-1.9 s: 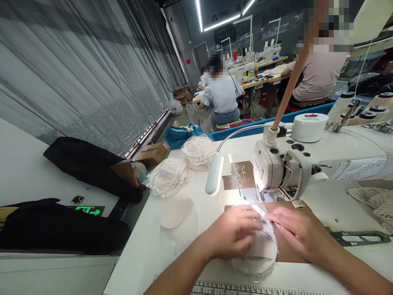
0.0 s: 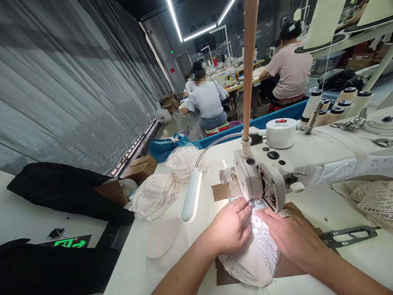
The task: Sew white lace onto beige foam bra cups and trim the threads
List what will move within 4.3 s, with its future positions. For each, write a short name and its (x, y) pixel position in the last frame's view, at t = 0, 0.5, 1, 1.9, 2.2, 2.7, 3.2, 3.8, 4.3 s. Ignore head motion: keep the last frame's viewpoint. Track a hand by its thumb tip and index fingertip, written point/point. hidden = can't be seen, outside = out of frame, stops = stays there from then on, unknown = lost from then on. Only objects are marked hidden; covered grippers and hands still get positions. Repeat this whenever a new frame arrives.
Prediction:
beige foam bra cup with white lace: (252, 249) (246, 241) (244, 239) (242, 235) stops
left hand: (250, 229)/(252, 207) (256, 238)/(253, 240) (258, 243)/(254, 240) (257, 247)/(266, 235) (257, 246)/(265, 236) (260, 245)/(266, 236) (258, 247)/(263, 226) (256, 242)/(258, 228) (251, 240)/(257, 218)
right hand: (274, 220)/(258, 218) (277, 219)/(266, 221) (275, 234)/(267, 241) (287, 243)/(278, 251) (287, 243)/(276, 250) (286, 243)/(277, 250) (286, 243)/(274, 249) (284, 241)/(278, 251) (283, 239)/(273, 247)

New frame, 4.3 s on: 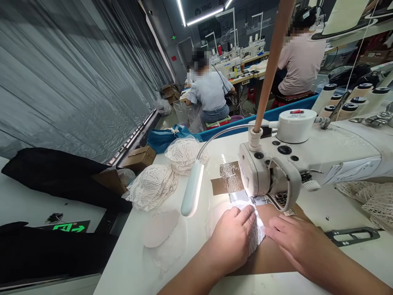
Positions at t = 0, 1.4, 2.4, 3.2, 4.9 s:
beige foam bra cup with white lace: (241, 229) (230, 200) (246, 238) (245, 232) (235, 208)
left hand: (249, 235)/(256, 214) (245, 214)/(254, 206) (246, 222)/(240, 227) (247, 230)/(256, 212) (246, 215)/(252, 205)
right hand: (282, 236)/(271, 243) (279, 219)/(255, 205) (281, 219)/(259, 211) (278, 222)/(256, 214) unknown

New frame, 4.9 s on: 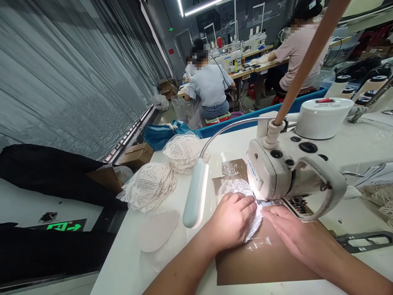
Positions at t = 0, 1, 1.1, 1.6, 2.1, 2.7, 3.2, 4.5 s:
beige foam bra cup with white lace: (239, 210) (238, 210) (238, 210) (238, 208) (239, 209) (238, 208) (236, 204) (236, 200)
left hand: (252, 218)/(258, 207) (257, 231)/(262, 219) (256, 232)/(262, 219) (255, 231)/(261, 218) (256, 230)/(263, 218) (262, 232)/(263, 216) (259, 232)/(261, 222) (257, 222)/(257, 207)

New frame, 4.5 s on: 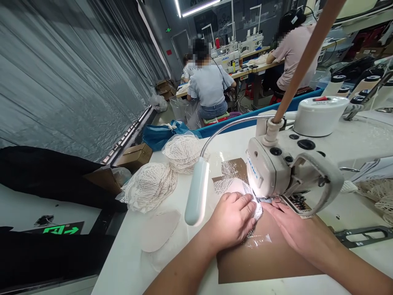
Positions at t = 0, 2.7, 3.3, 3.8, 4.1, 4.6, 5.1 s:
beige foam bra cup with white lace: (236, 198) (213, 187) stops
beige foam bra cup with white lace: (161, 236) outside (267, 256) (269, 255) (269, 254) (252, 237) (251, 237)
left hand: (258, 219)/(257, 205) (211, 285)/(210, 254) (249, 218)/(244, 214) unknown

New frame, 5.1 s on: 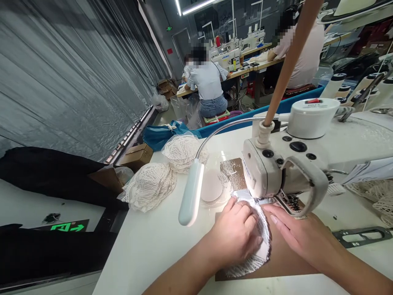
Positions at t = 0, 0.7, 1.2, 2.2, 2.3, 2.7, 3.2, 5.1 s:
beige foam bra cup with white lace: (247, 236) (241, 228) (242, 227) (241, 224) (241, 224) (241, 223) stops
left hand: (262, 240)/(259, 222) (254, 229)/(257, 217) (256, 236)/(262, 222) (256, 231)/(264, 217) (255, 231)/(264, 216) (240, 210)/(236, 201) (239, 211)/(236, 209) (249, 222)/(258, 207)
right hand: (282, 214)/(265, 208) (286, 230)/(262, 218) (278, 222)/(258, 213) (276, 221)/(258, 210) (276, 222)/(258, 210) (272, 229)/(259, 230) (266, 235)/(255, 232) (280, 220)/(258, 208)

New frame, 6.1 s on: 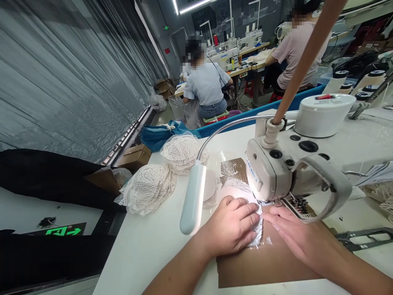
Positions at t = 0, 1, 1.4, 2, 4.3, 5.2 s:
beige foam bra cup with white lace: (239, 213) (240, 209) (237, 208) (238, 208) (234, 206) (240, 215)
left hand: (258, 234)/(262, 218) (261, 230)/(259, 206) (259, 230)/(259, 210) (260, 238)/(267, 226) (257, 242)/(247, 211) (242, 208)/(236, 218)
right hand: (282, 224)/(259, 213) (286, 222)/(264, 209) (287, 233)/(265, 231) (286, 239)/(269, 243) (279, 219)/(264, 211) (263, 242)/(259, 214)

